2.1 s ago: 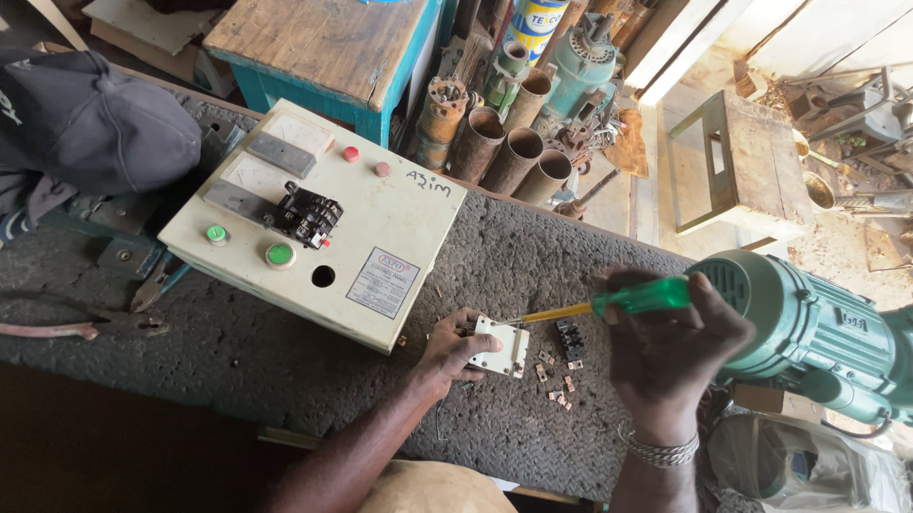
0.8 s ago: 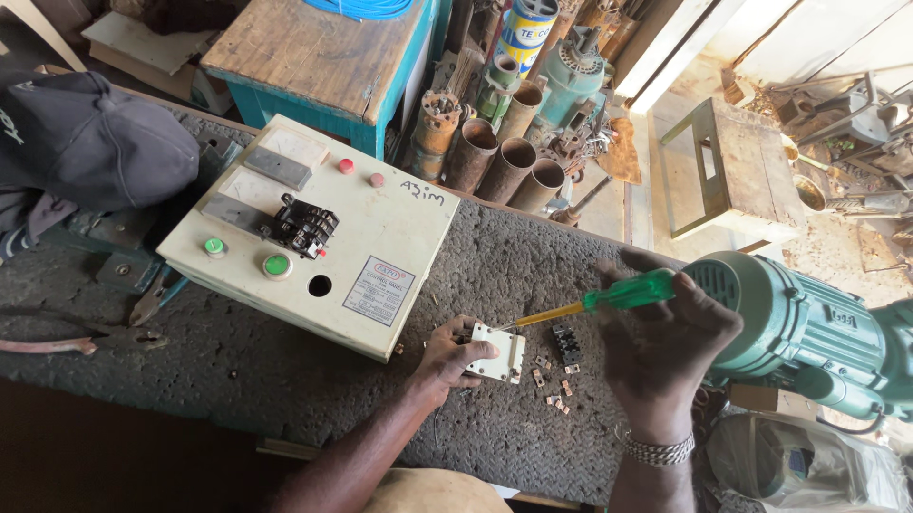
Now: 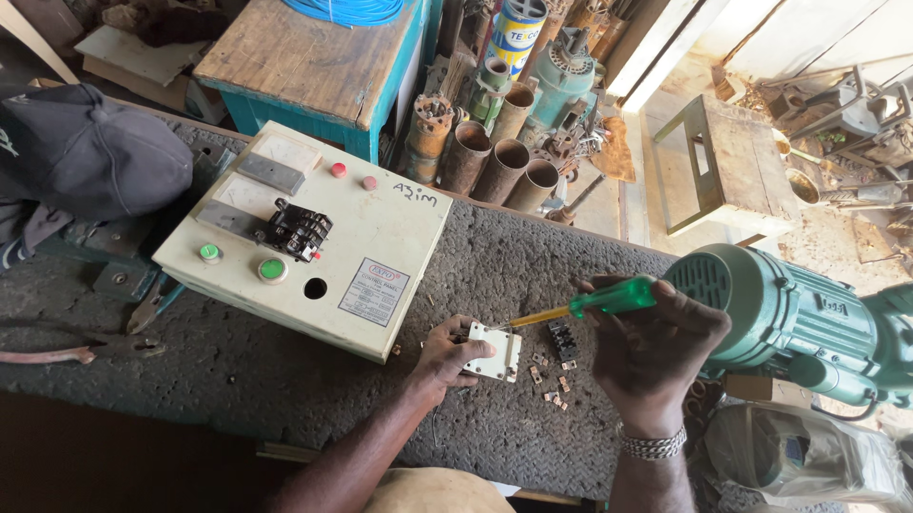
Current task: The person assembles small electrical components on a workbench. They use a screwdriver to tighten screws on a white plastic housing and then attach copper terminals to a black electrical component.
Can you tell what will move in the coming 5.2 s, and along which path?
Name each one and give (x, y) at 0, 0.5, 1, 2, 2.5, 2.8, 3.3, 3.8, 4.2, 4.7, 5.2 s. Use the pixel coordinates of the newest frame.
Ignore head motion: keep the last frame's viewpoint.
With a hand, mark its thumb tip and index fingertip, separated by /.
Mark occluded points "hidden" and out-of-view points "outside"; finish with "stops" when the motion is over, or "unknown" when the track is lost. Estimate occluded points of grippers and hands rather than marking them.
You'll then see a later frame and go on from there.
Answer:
green-handled screwdriver with yellow shaft: (575, 306) (605, 337) (592, 354) (585, 353) (564, 362) (564, 352) (569, 354) (569, 353) (573, 360) (626, 366) (626, 365)
right hand: (591, 307)/(657, 286) (625, 339)/(704, 317) (623, 350)/(694, 326) (603, 354)/(690, 323) (575, 366)/(654, 333) (582, 353)/(648, 301) (600, 355)/(645, 327) (649, 347)/(649, 321) (590, 362)/(680, 350) (653, 352)/(746, 373) (654, 352)/(747, 371)

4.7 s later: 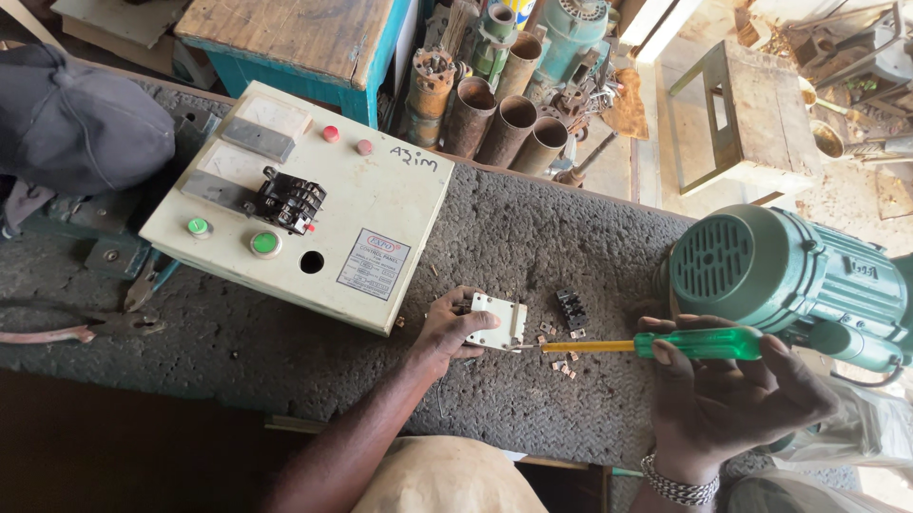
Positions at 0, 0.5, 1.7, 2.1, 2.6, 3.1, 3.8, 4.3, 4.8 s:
green-handled screwdriver with yellow shaft: (636, 345) (636, 343) (614, 340) (609, 337) (611, 332) (599, 338) (600, 337) (603, 345) (610, 346)
right hand: (665, 330)/(767, 352) (666, 329)/(767, 350) (633, 332)/(746, 332) (673, 322)/(742, 292) (641, 330)/(722, 310) (618, 344)/(736, 312) (627, 335)/(665, 313) (619, 352)/(692, 321) (617, 364)/(724, 349)

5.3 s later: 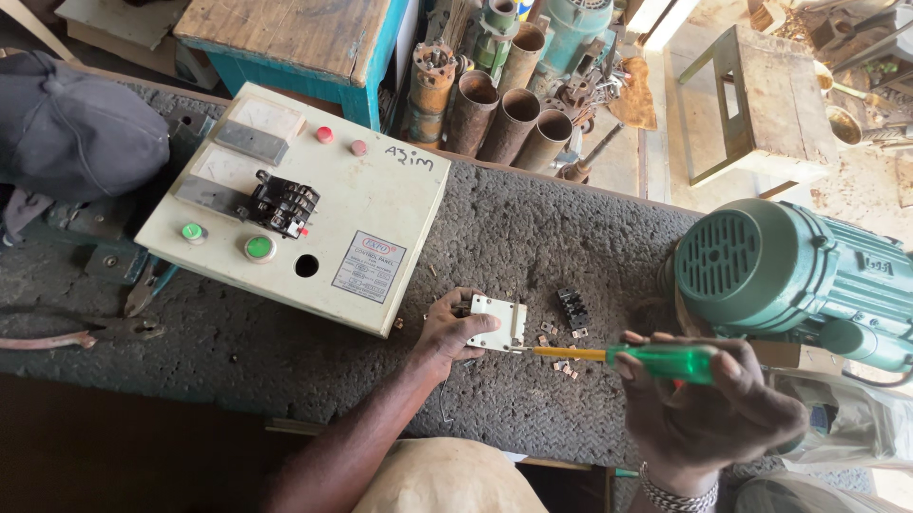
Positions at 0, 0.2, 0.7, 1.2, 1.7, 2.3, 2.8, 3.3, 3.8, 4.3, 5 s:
green-handled screwdriver with yellow shaft: (609, 356) (605, 351) (603, 356) (598, 345) (587, 347) (622, 367) (587, 359) (593, 345) (594, 333) (556, 346) (609, 333)
right hand: (629, 360)/(728, 356) (626, 370)/(737, 360) (622, 377)/(710, 357) (647, 363)/(668, 325) (623, 355)/(648, 316) (745, 376)/(711, 362) (639, 370)/(681, 344) (712, 314)/(657, 316) (637, 344)/(688, 301) (596, 340)/(608, 308) (634, 335)/(696, 314)

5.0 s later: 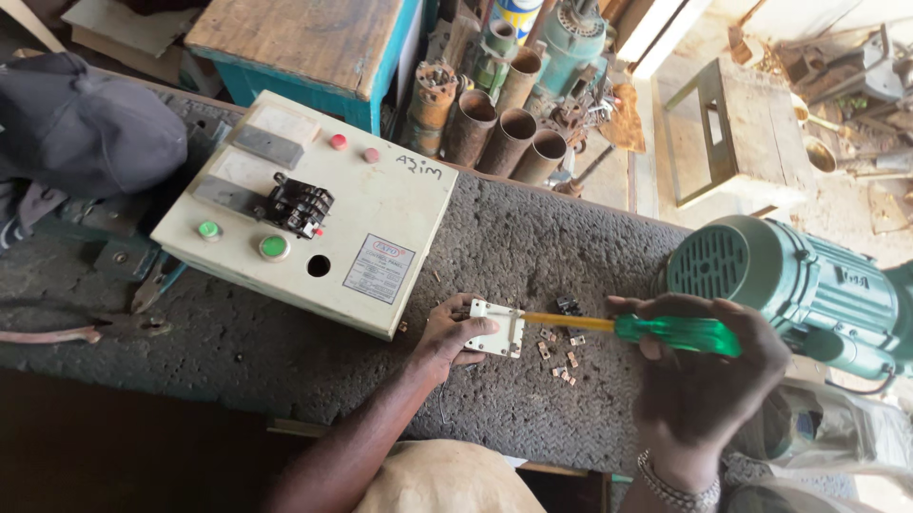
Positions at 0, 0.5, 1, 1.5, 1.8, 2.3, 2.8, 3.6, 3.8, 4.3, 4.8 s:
green-handled screwdriver with yellow shaft: (616, 326) (598, 311) (601, 315) (598, 312) (598, 311) (567, 285) (568, 290) (571, 294) (580, 294) (639, 295) (636, 356)
black contactor with white base plate: (494, 329) (494, 326) (493, 327) (493, 326) (494, 326) (496, 326) (494, 329) (493, 330) (494, 330) (494, 319) (527, 321)
left hand: (493, 326)/(482, 304) (492, 325)/(482, 302) (492, 326)/(481, 303) (492, 326)/(482, 303) (492, 325)/(483, 303) (493, 327)/(484, 303) (493, 329)/(484, 308) (494, 329)/(485, 312) (494, 327)/(485, 310) (496, 315)/(481, 298) (531, 343)/(517, 276)
right hand: (640, 328)/(700, 306) (627, 318)/(684, 289) (622, 317)/(700, 295) (616, 309)/(692, 283) (614, 306)/(688, 278) (603, 288)/(620, 242) (596, 284)/(642, 258) (602, 287)/(641, 252) (612, 292)/(654, 255) (643, 288)/(642, 255) (605, 325)/(599, 301)

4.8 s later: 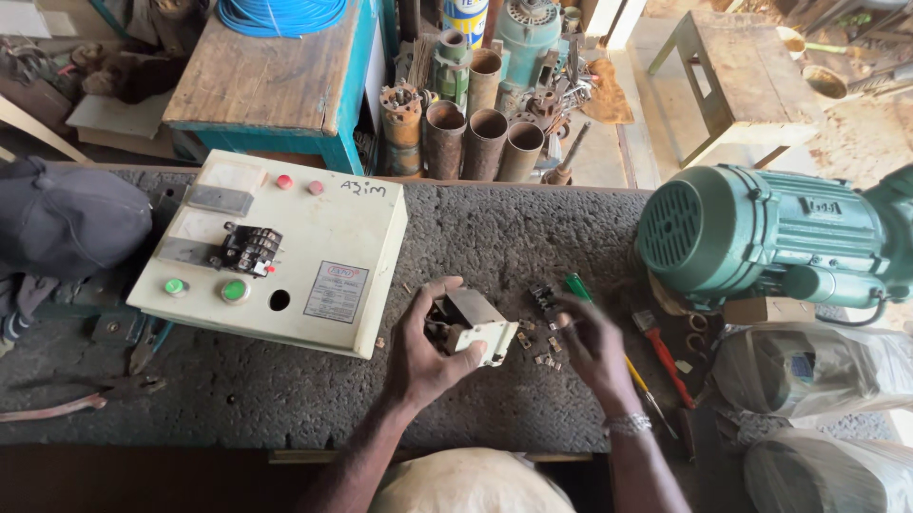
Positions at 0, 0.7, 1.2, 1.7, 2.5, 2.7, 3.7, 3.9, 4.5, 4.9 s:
black contactor with white base plate: (472, 326) (521, 354) (490, 349) (426, 290) (427, 343) (416, 370) (428, 347) (449, 346) (487, 334) (482, 337)
left hand: (479, 348)/(457, 284) (511, 378)/(477, 305) (480, 374)/(467, 311) (400, 290)/(395, 256) (403, 328)/(423, 308) (392, 354)/(421, 334) (405, 340)/(417, 315) (443, 347)/(433, 321) (473, 338)/(457, 326) (470, 344)/(454, 343)
right hand: (564, 317)/(561, 293) (559, 389)/(522, 322) (477, 385)/(524, 335) (506, 361)/(510, 344) (464, 370)/(457, 334) (499, 339)/(488, 305) (474, 349)/(471, 327) (552, 342)/(553, 332) (555, 351)/(556, 341) (553, 358)/(552, 347)

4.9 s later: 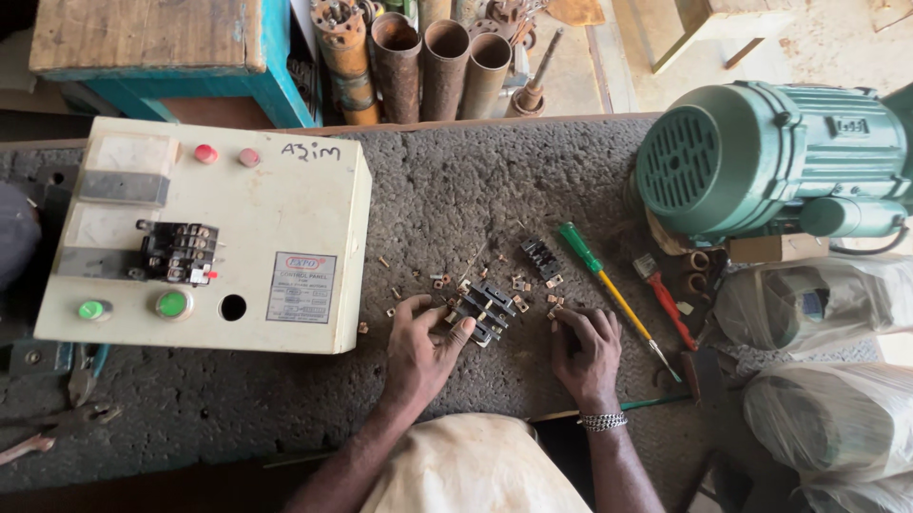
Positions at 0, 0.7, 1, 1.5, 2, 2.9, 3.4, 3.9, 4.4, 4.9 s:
small copper terminal: hidden hidden hidden hidden hidden hidden (567, 314) (544, 316) (508, 309) (496, 306)
left hand: (470, 324)/(449, 319) (452, 311)/(444, 321) (462, 322)/(447, 326) (457, 333)/(442, 328) (396, 330)/(387, 304) (424, 320)/(415, 304) (429, 318)/(420, 303) (431, 316)/(425, 300) (438, 317)/(433, 299) (439, 321)/(434, 303)
right hand: (559, 324)/(558, 313) (473, 344)/(502, 291) (476, 346)/(512, 281) (480, 343)/(512, 285) (480, 343)/(509, 283) (574, 311)/(577, 298) (568, 314)/(573, 302) (542, 317)/(546, 309) (522, 319)/(522, 307) (503, 319)/(506, 303)

